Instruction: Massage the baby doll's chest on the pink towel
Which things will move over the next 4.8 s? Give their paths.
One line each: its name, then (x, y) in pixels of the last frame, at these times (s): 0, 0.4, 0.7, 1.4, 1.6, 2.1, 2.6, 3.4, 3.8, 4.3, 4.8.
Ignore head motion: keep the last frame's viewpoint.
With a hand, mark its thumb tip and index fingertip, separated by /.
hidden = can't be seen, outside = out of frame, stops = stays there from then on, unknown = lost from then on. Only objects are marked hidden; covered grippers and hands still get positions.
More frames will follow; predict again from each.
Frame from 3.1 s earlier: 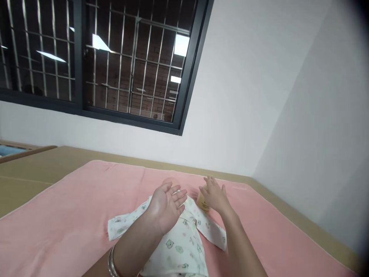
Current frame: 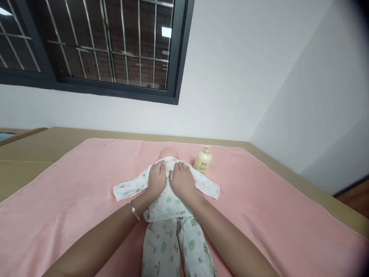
left hand: (162, 164)/(167, 162) (163, 165)/(166, 161) (164, 167)/(166, 162) (170, 174)/(168, 165) (169, 170)/(167, 163) stops
right hand: (171, 170)/(175, 163) (170, 168)/(175, 162) (169, 170)/(167, 163) (174, 168)/(175, 168) (173, 171)/(174, 173) (175, 169)/(173, 169) (174, 167)/(174, 162) (175, 167)/(172, 166) (173, 168)/(171, 171) (174, 168)/(172, 173) (174, 167)/(173, 165)

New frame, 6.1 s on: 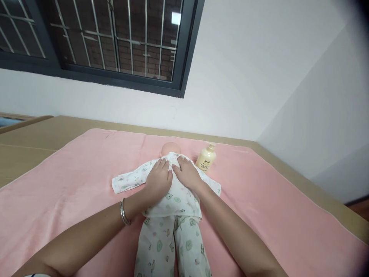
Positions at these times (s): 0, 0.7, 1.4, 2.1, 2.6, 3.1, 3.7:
right hand: (174, 164)/(175, 158) (174, 165)/(176, 157) (175, 166)/(173, 160) (176, 165)/(176, 159) (172, 166)/(173, 156) (171, 169)/(168, 159) (175, 170)/(168, 162)

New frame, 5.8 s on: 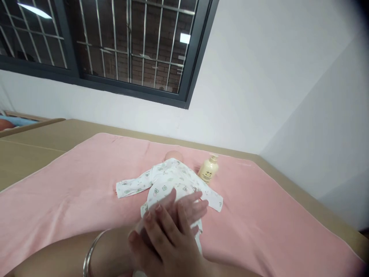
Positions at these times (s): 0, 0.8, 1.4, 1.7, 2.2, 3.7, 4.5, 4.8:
baby doll in white patterned pajamas: (175, 192) (168, 204) (171, 205) (168, 204) (172, 205) (167, 205) (176, 207) (167, 206)
left hand: (172, 199)/(176, 183) (169, 169)/(170, 165) (169, 176)/(171, 169) (170, 172)/(169, 165) (172, 176)/(171, 167) (170, 172)/(170, 166) (173, 184)/(175, 171) (169, 176)/(172, 168)
right hand: (142, 244)/(114, 249) (170, 181)/(170, 168) (178, 172)/(180, 165) (176, 178)/(178, 171) (176, 176)/(176, 168) (174, 185)/(174, 173) (179, 173)/(176, 167) (172, 184)/(173, 172)

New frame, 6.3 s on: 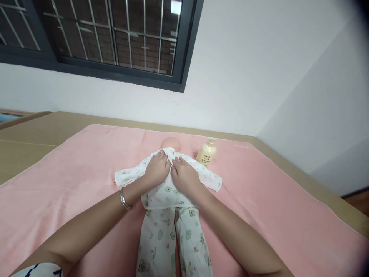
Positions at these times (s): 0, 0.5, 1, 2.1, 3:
left hand: (168, 160)/(170, 155) (168, 160)/(173, 158) (171, 168)/(173, 158) (172, 168)/(175, 158) (169, 164)/(171, 156)

